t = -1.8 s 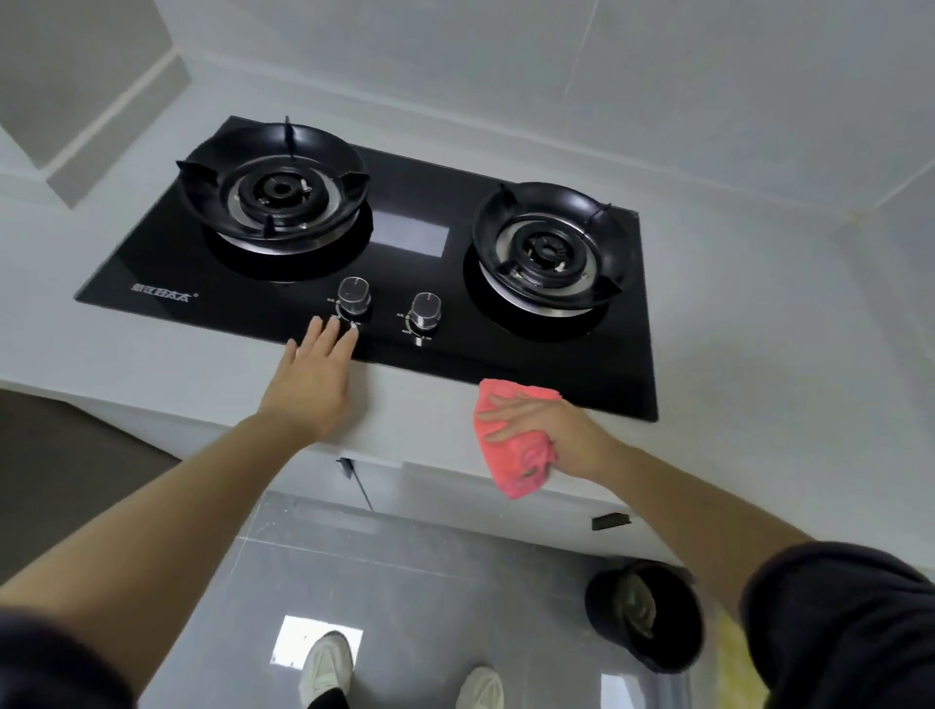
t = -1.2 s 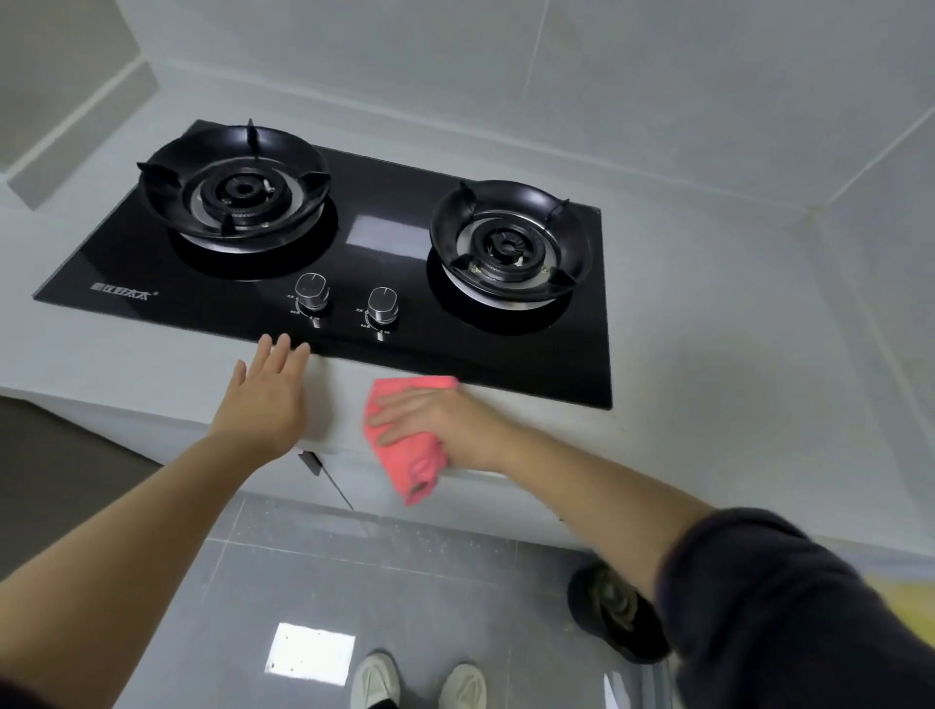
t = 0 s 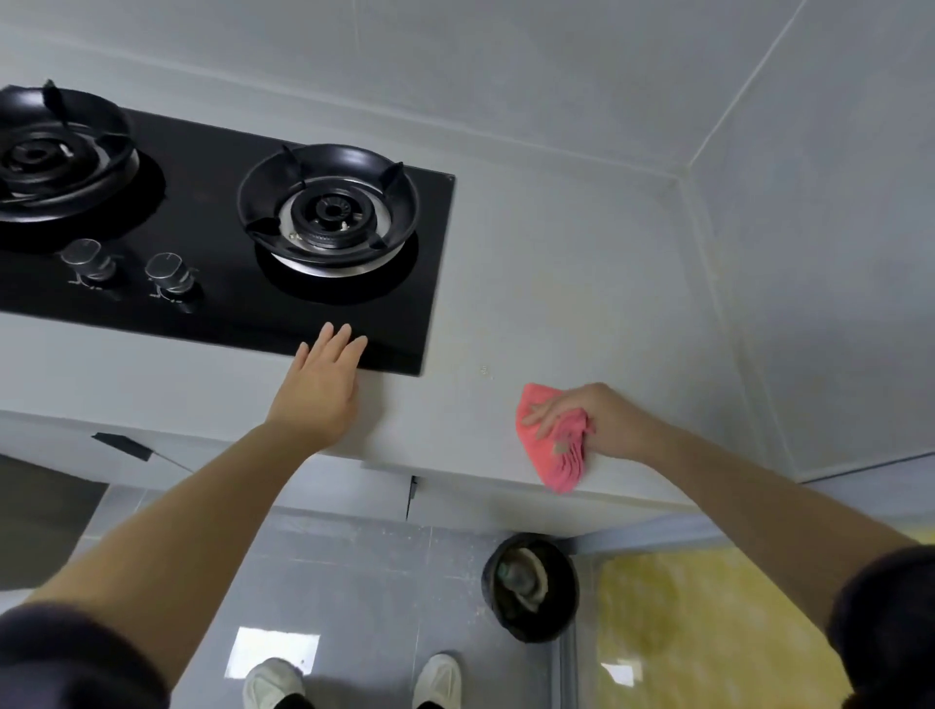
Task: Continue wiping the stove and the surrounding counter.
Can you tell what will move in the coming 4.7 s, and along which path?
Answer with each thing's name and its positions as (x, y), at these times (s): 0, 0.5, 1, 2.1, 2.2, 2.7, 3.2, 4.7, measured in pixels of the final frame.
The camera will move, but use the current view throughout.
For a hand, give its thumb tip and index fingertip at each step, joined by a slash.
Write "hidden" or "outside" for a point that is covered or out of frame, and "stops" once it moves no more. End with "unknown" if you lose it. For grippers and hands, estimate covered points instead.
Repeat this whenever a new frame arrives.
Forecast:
pink cleaning cloth: (554, 436) (476, 365) (658, 506) (690, 417) (692, 455) (662, 341) (641, 518) (630, 253)
left hand: (342, 369)/(358, 328) (365, 365)/(370, 318) (451, 385)/(452, 340) (482, 384)/(485, 347) (483, 383)/(486, 345) (474, 377)/(478, 338) (501, 405)/(529, 373) (463, 279)/(479, 254)
right hand: (567, 441)/(538, 428) (496, 374)/(459, 375) (667, 478)/(673, 502) (721, 409)/(699, 408) (713, 449)/(693, 451) (675, 346)/(655, 339) (659, 513)/(612, 484) (631, 254)/(623, 231)

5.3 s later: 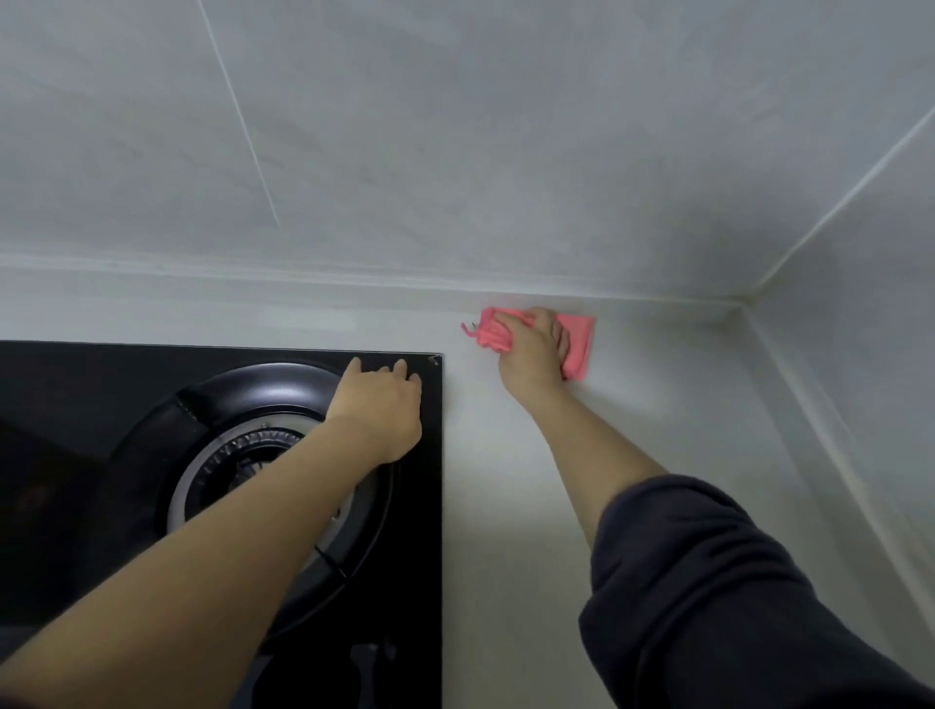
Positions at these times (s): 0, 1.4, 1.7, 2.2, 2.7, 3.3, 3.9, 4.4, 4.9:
pink cleaning cloth: (530, 338) (622, 348) (639, 523) (688, 382) (699, 409) (675, 670) (528, 395) (506, 563) (614, 501)
left hand: (401, 407)/(407, 378) (411, 393)/(421, 404) (407, 398)/(411, 404) (412, 400)/(414, 406) (413, 395)/(410, 401) (407, 539)/(413, 474) (400, 547)/(405, 510) (387, 530)/(392, 490) (383, 583)/(416, 521)
right hand: (505, 352)/(490, 319) (614, 363)/(591, 329) (587, 572)/(588, 517) (679, 404)/(662, 365) (706, 445)/(684, 390) outside/(621, 657) (516, 411)/(488, 369) (500, 608)/(451, 575) (607, 517)/(574, 477)

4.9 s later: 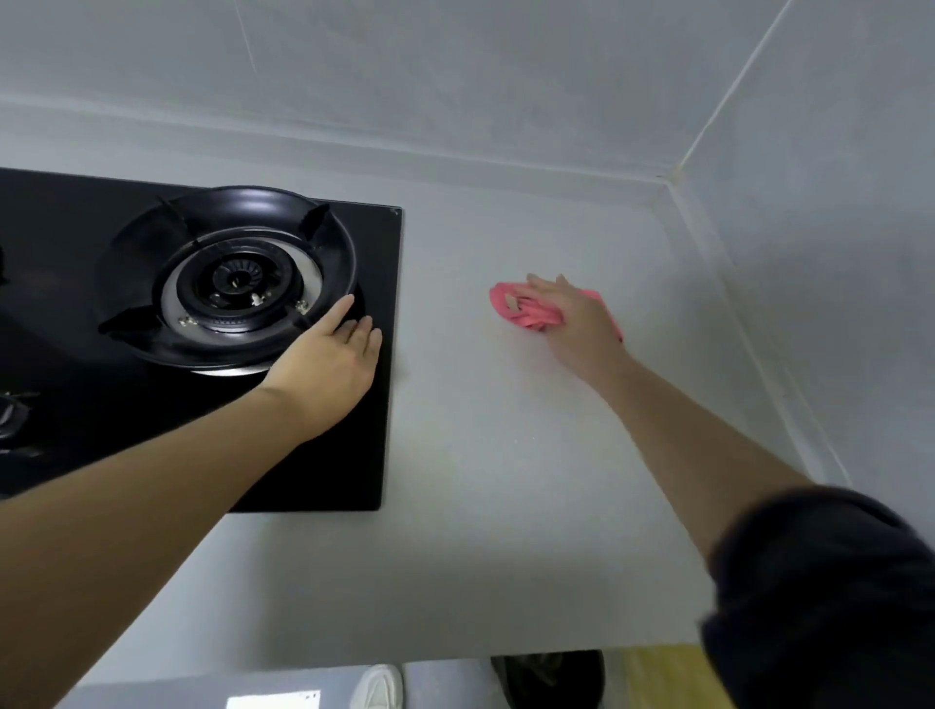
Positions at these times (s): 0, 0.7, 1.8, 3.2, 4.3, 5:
pink cleaning cloth: (546, 308) (638, 447) (691, 409) (596, 634) outside (728, 698)
left hand: (352, 358)/(380, 318) (337, 423)/(350, 363) (357, 419)/(361, 363) (342, 424)/(365, 362) (377, 487)/(389, 417) (489, 524)/(506, 453)
right hand: (540, 321)/(515, 292) (658, 457)/(616, 413) (704, 432)/(682, 396) (620, 618)/(583, 610) outside (767, 687)/outside

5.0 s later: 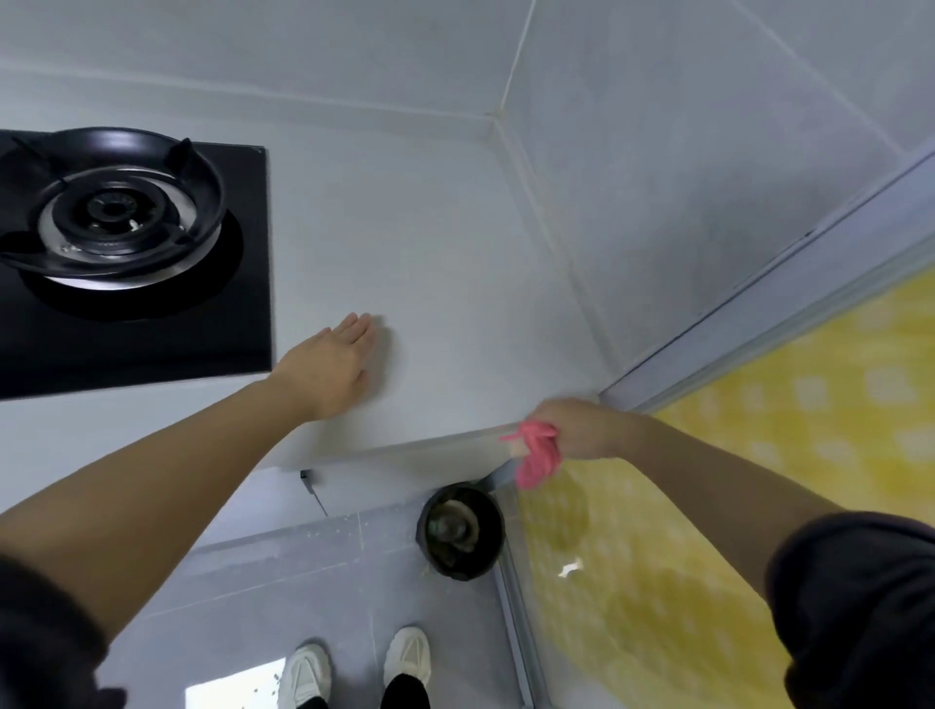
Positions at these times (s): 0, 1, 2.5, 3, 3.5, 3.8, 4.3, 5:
pink cleaning cloth: (536, 452) (538, 397) outside outside outside outside outside outside
left hand: (362, 366)/(371, 317) (407, 401)/(426, 392) outside outside outside outside outside outside
right hand: (559, 440)/(548, 456) (539, 396)/(533, 371) outside outside outside outside outside outside

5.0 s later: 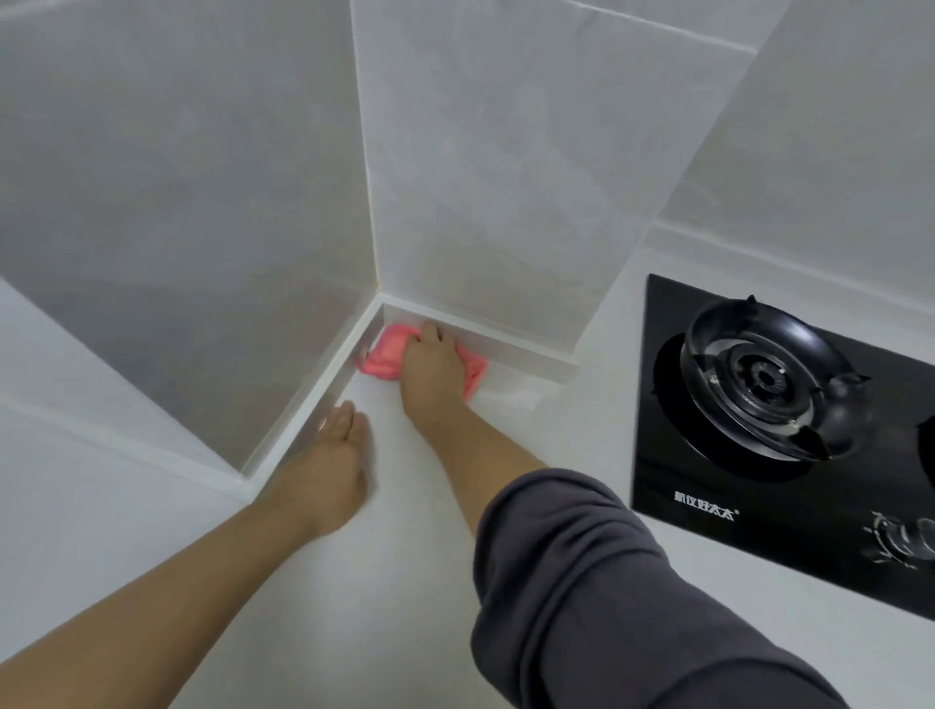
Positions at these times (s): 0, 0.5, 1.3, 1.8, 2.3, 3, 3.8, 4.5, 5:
pink cleaning cloth: (418, 360) (408, 488) (425, 423) (354, 682) outside (562, 574) (731, 581) outside outside
left hand: (351, 456)/(357, 399) (319, 488)/(322, 499) (237, 544)/(253, 531) (211, 564)/(249, 537) (272, 573)/(309, 525) (408, 550)/(437, 505) (621, 567)/(642, 520) (744, 537)/(771, 508) (847, 576)/(870, 564)
right hand: (416, 356)/(415, 337) (427, 478)/(408, 473) (442, 438)/(419, 423) (394, 683)/(340, 672) outside (549, 594)/(535, 590) (725, 591)/(701, 586) outside outside

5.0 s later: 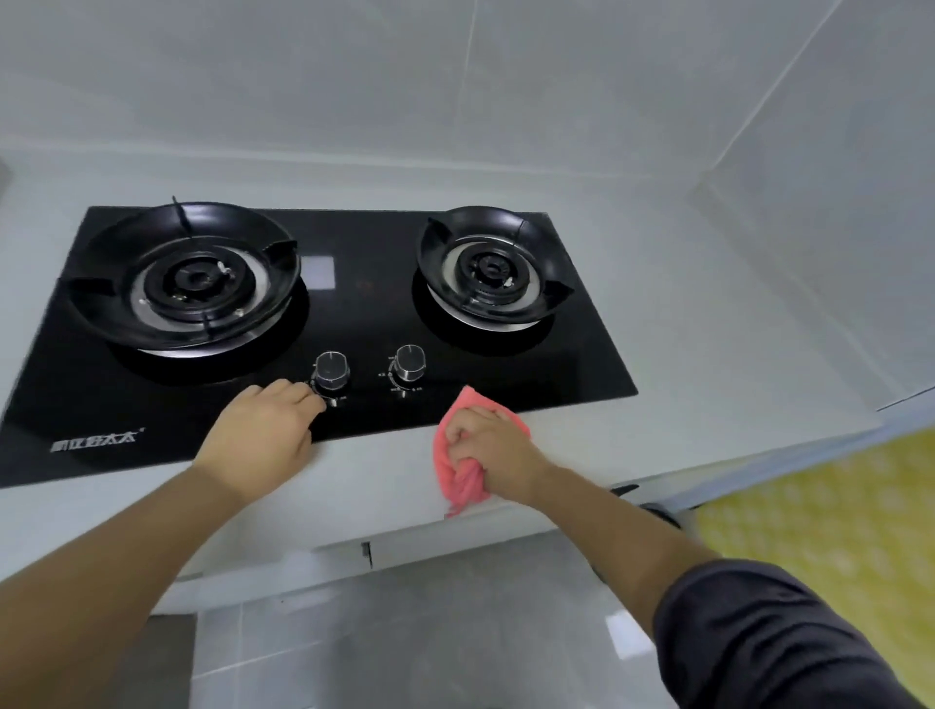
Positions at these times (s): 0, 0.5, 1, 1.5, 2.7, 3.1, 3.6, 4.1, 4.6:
pink cleaning cloth: (473, 449) (603, 432) (715, 417) (756, 429) (827, 396) (806, 345) (601, 211) (595, 259) (744, 395)
left hand: (283, 445)/(307, 423) (456, 446)/(470, 396) (472, 411)/(467, 416) (601, 390)/(598, 354) (683, 384)/(675, 346) (668, 347)/(661, 315) (569, 242)/(556, 241) (560, 239)/(547, 234) (605, 303)/(593, 294)

